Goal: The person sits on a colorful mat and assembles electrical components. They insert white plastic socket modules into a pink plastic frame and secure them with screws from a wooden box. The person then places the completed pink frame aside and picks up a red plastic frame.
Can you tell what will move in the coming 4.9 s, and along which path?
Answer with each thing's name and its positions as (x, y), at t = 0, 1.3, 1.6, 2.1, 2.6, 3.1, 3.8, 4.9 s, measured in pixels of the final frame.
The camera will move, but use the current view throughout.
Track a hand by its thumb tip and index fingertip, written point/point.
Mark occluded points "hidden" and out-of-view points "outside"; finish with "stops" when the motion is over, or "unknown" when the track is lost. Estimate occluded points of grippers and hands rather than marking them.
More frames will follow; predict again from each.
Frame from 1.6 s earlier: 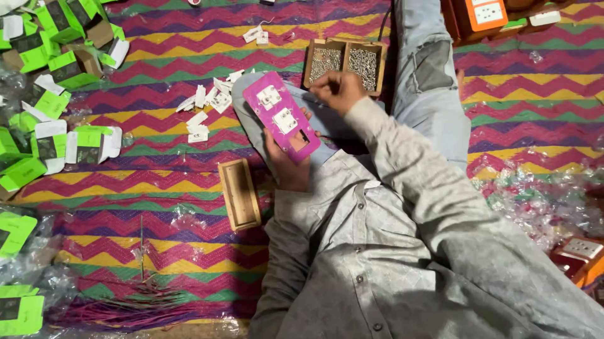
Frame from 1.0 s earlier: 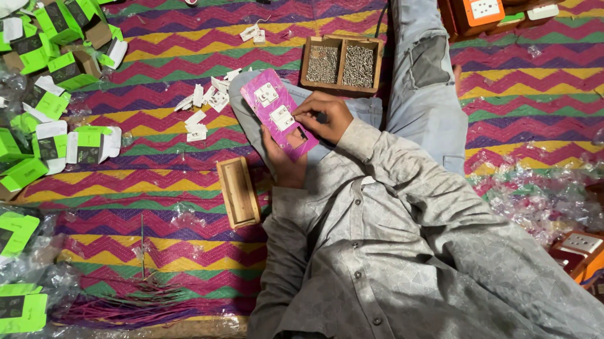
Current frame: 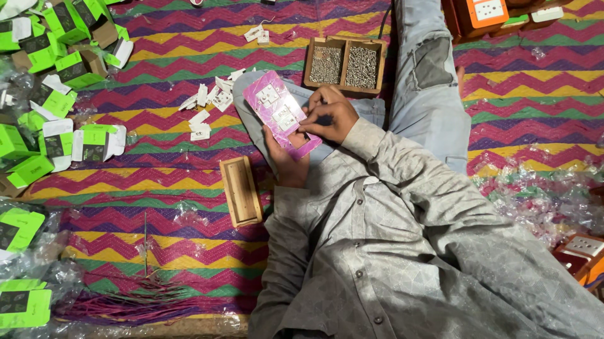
pink plastic switchboard frame: (282, 115) (281, 115) (282, 114) (282, 115) (339, 113) (357, 129) (355, 129) (349, 139)
left hand: (264, 126)/(283, 103) (262, 127)/(280, 105) (263, 127)/(285, 104) (263, 127)/(288, 105) (349, 140)/(323, 116) (299, 129)/(282, 120) (236, 109)/(226, 79) (245, 55)/(233, 37)
right hand: (303, 132)/(304, 123) (303, 135)/(303, 110) (303, 135)/(306, 117) (304, 137)/(314, 123) (354, 116)/(349, 88) (378, 112)/(376, 101) (374, 112)/(374, 99) (364, 120)/(362, 123)

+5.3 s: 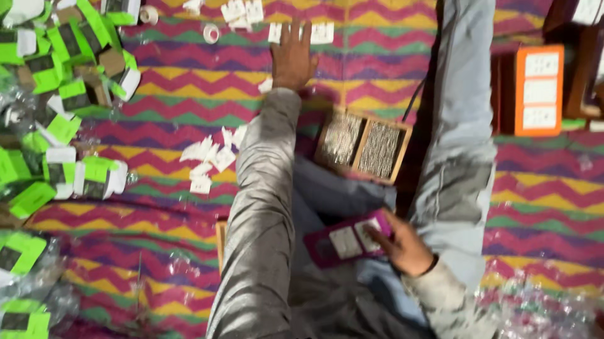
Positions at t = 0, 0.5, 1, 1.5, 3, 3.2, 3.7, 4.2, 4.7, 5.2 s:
pink plastic switchboard frame: (348, 239) (346, 237) (346, 238) (348, 233) (349, 238) (349, 238) (345, 256) (344, 250) (346, 248) (344, 231)
white socket module: (322, 33) (277, 78) (233, 124) (199, 158) (315, 258) (311, 265) (310, 288) (312, 267) (317, 262) (316, 220)
left hand: (319, 56)/(308, 16) (337, 29)/(336, 19) (237, 121)/(226, 104) (201, 146)/(189, 143) (301, 254)/(298, 252) (297, 257)/(292, 254) (326, 280)/(315, 269) (332, 265)/(307, 231) (330, 266)/(312, 241) (306, 245)/(307, 222)
right hand: (367, 230)/(366, 219) (365, 225)/(368, 213) (364, 222)/(365, 216) (366, 218)/(366, 209) (387, 234)/(379, 223) (387, 233)/(380, 222) (384, 234)/(378, 224) (379, 237)/(375, 227) (382, 235)/(377, 226) (374, 238)/(379, 224)

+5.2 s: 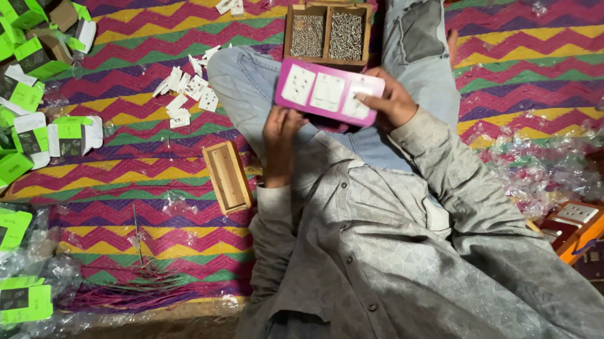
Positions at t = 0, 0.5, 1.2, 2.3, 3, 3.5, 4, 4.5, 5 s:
pink plastic switchboard frame: (328, 93) (312, 110) (306, 111) (310, 109) (299, 108) (302, 108) (300, 111) (302, 112) (310, 111)
left hand: (292, 108)/(290, 93) (298, 85)/(301, 84) (298, 94)/(289, 83) (302, 89)/(291, 81) (283, 90)/(280, 81) (288, 90)/(283, 83) (286, 92)/(280, 84) (292, 93)/(282, 85) (304, 92)/(293, 83)
right hand: (360, 98)/(361, 85) (332, 110)/(331, 115) (347, 36)/(350, 37) (349, 79)/(349, 77) (329, 120)/(337, 119) (325, 118)/(334, 118) (319, 121)/(326, 119) (330, 119)/(328, 112) (343, 80)/(338, 73)

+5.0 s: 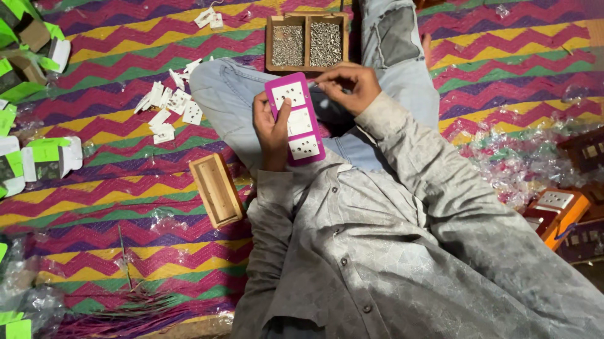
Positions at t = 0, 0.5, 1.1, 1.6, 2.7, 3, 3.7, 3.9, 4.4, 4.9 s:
pink plastic switchboard frame: (295, 120) (298, 119) (298, 120) (295, 119) (320, 141) (313, 142) (249, 104) (252, 103) stops
white socket module: (289, 95) (292, 95) (291, 95) (286, 94) (297, 133) (288, 138) (273, 122) stops
small metal screw: (314, 85) (303, 93) hidden hidden hidden hidden hidden hidden hidden hidden
left hand: (288, 101)/(277, 93) (291, 101)/(279, 92) (292, 101)/(280, 92) (286, 99)/(268, 88) (322, 165)/(295, 120) (314, 168)/(286, 123) (238, 122)/(280, 99) (241, 121)/(279, 98) (240, 121)/(278, 99) (238, 121)/(265, 92)
right hand: (325, 88)/(320, 81) (307, 94)/(307, 90) (302, 95)/(311, 83) (306, 103)/(302, 91) (309, 119)/(296, 114) (309, 112)/(295, 109) (284, 60)/(283, 53) (288, 52)/(291, 53) (285, 48)/(287, 45) (294, 109)/(287, 100)

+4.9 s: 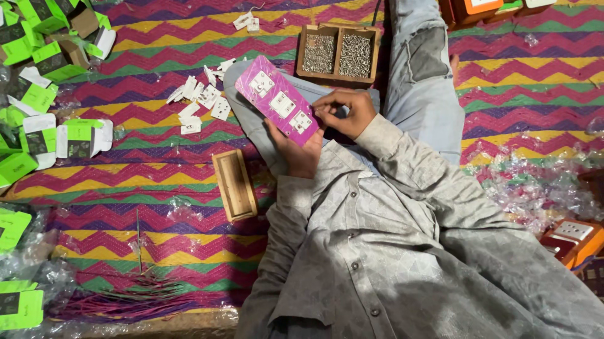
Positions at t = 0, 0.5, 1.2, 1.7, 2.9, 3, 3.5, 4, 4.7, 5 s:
pink plastic switchboard frame: (280, 102) (281, 101) (275, 103) (274, 104) (274, 105) (274, 104) (274, 104) (278, 102) (298, 101) (305, 104)
white socket module: (300, 121) (302, 122) (297, 123) (295, 122) (295, 123) (295, 123) (295, 122) (300, 122) (317, 124) (322, 126)
left hand: (266, 120)/(293, 96) (266, 120)/(291, 98) (262, 122)/(285, 103) (261, 121)/(286, 101) (262, 120)/(286, 98) (261, 120)/(284, 100) (260, 118)/(289, 97) (311, 126)/(276, 108) (314, 117)/(319, 113) (320, 117)/(324, 113)
right hand: (321, 114)/(315, 105) (316, 120)/(310, 111) (317, 131)/(312, 119) (314, 130)/(310, 123) (314, 129)/(310, 112) (313, 131)/(306, 113) (314, 129)/(312, 117) (311, 144)/(308, 109) (331, 117)/(331, 108) (356, 64)/(355, 59)

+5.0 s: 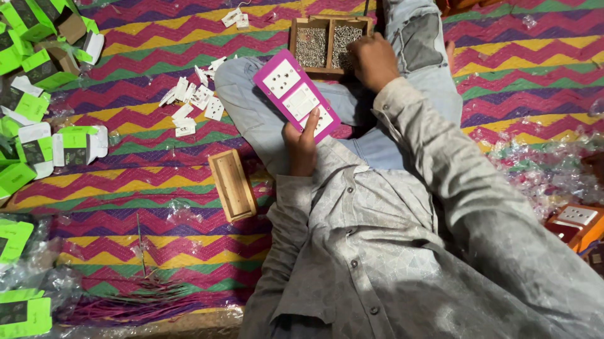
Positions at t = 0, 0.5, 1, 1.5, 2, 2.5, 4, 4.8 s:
small metal screw: hidden hidden (332, 77) (330, 121) (330, 121) (328, 122) hidden hidden
right hand: (349, 55)/(347, 50) (355, 60)/(352, 56) (332, 74)/(335, 69) (333, 122)/(336, 112) (334, 122)/(338, 113) (329, 123)/(339, 114) (324, 105)/(324, 100) (326, 104)/(323, 96)

